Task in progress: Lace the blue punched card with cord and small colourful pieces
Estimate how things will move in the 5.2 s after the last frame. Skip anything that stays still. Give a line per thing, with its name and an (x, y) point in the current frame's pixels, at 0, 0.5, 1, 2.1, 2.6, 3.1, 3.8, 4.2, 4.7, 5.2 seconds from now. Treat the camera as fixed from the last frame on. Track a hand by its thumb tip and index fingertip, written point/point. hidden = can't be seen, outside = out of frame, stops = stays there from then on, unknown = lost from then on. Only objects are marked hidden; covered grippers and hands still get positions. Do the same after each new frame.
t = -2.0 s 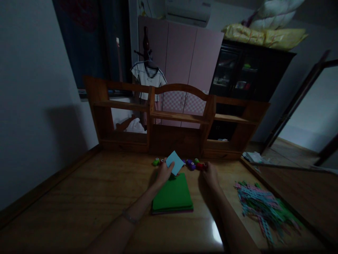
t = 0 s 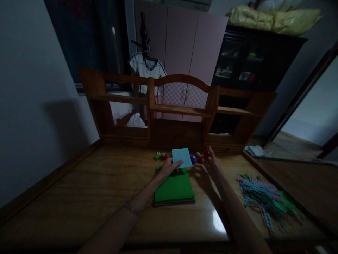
light blue paper card: (182, 157) (183, 159) (186, 163) (187, 164) (188, 166) (186, 168) stops
small red craft punch: (207, 153) (203, 154) (198, 156) (195, 156) (195, 156) (193, 158) stops
left hand: (184, 161)/(182, 164) (184, 159)/(183, 166) (187, 163)/(183, 170) (187, 165)/(184, 171) (188, 167)/(184, 173) (188, 165)/(190, 166) (189, 165)/(190, 165) (189, 166)/(189, 165) (190, 168)/(191, 166) (190, 166)/(190, 167)
right hand: (210, 149)/(205, 153) (205, 150)/(199, 152) (200, 151)/(196, 155) (196, 154)/(191, 156) (195, 155)/(191, 157) (193, 155)/(189, 158) (192, 156)/(188, 158) (192, 156)/(188, 157) (192, 157)/(190, 159) (192, 158)/(190, 160)

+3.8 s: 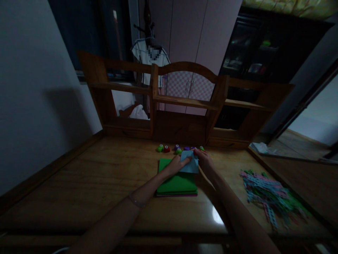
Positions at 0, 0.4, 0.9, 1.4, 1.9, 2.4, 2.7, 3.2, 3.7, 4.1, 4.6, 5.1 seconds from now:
light blue paper card: (189, 162) (189, 161) (191, 163) (190, 163) (189, 162) (189, 164) (189, 165) (189, 164) (184, 156) stops
small red craft punch: (195, 152) (195, 151) (196, 152) (195, 152) (201, 151) (206, 150) (207, 150) (212, 149) hidden hidden hidden hidden
small red craft punch: (205, 154) (205, 154) (205, 154) (205, 154) (205, 154) (205, 154) (205, 154) (205, 154) (205, 154) (205, 154) (212, 147) (214, 146)
left hand: (192, 158)/(193, 159) (192, 160)/(193, 158) (193, 161)/(194, 160) (194, 159)/(194, 160) (192, 158)/(192, 159) (193, 160)/(192, 161) (193, 161)/(192, 161) (192, 159)/(191, 161) (185, 152)/(183, 155) (184, 151)/(183, 153) (183, 151)/(182, 153) (186, 153)/(184, 155)
right hand: (196, 150)/(192, 151) (196, 149)/(192, 150) (196, 150)/(193, 152) (196, 151)/(194, 153) (196, 150)/(192, 151) (208, 144)/(201, 147) (211, 144)/(204, 149) (215, 144)/(210, 147) unknown

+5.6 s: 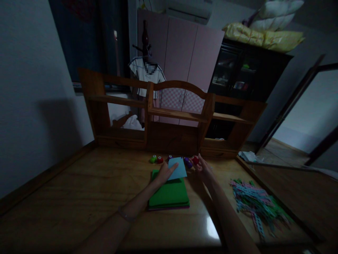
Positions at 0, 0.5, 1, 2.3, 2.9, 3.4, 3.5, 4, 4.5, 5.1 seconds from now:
small red craft punch: (195, 160) (191, 161) (194, 161) (188, 161) (188, 161) (186, 164) stops
right hand: (200, 156)/(196, 157) (195, 159)/(194, 157) (197, 157)/(194, 158) (191, 163)/(188, 159) (190, 163)/(188, 160) (188, 165)/(186, 163) (188, 165)/(186, 163) (187, 167)/(185, 164) (185, 169)/(184, 163) (185, 169)/(184, 163)

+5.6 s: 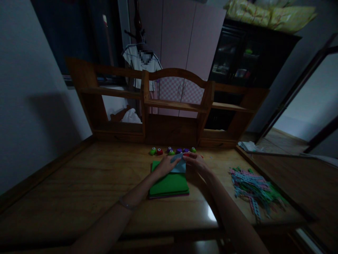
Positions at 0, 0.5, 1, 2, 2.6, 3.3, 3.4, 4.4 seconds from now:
light blue paper card: (177, 163) (177, 163) (177, 162) (178, 164) (178, 165) (178, 165) (178, 165) (176, 153)
small red craft punch: (186, 155) (186, 155) (186, 153) (187, 155) (197, 150) (201, 152) (201, 153) hidden
left hand: (180, 159)/(180, 162) (180, 158)/(180, 161) (179, 157)/(179, 160) (181, 159)/(181, 161) (181, 160)/(180, 163) (181, 160)/(179, 165) (181, 160)/(179, 165) (174, 158)/(183, 153)
right hand: (185, 158)/(183, 155) (184, 157)/(183, 156) (184, 157)/(183, 152) (187, 155)/(185, 153) (201, 146)/(196, 147) (200, 148)/(198, 156) (200, 148)/(197, 156) unknown

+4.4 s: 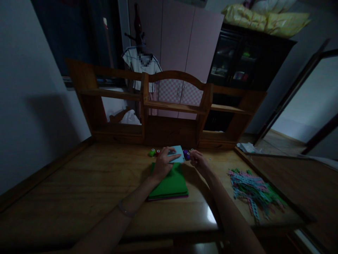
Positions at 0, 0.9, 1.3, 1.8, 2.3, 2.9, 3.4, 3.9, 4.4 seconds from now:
left hand: (173, 160)/(182, 154) (178, 163)/(183, 150) (182, 161)/(184, 157) (180, 159)/(182, 159) (180, 159)/(182, 159) (179, 159)/(181, 158) (177, 155)/(177, 155) (180, 157)/(179, 158) (179, 159)/(179, 159)

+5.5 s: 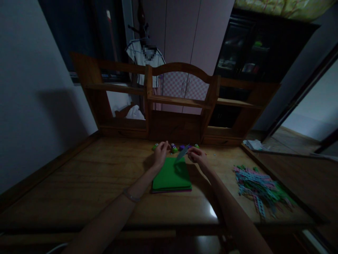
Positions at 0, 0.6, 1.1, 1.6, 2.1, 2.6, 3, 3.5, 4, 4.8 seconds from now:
light blue paper card: (182, 153) (186, 151) (185, 149) (175, 144) (168, 141) (170, 140) (171, 139) (180, 142) stops
left hand: (169, 142)/(170, 147) (175, 144)/(178, 149) (180, 147)/(188, 156) (177, 146)/(180, 154) (175, 146)/(173, 150) (175, 146)/(173, 146) (174, 145)/(174, 144) (181, 149)/(182, 149) (181, 149)/(181, 150) (182, 151)/(181, 156)
right hand: (189, 153)/(189, 155) (196, 148)/(196, 149) (184, 157)/(184, 159) (187, 153)/(185, 154) (189, 156)/(189, 152) (191, 157)/(188, 155) (187, 158)/(184, 157) (186, 152)/(186, 155) stops

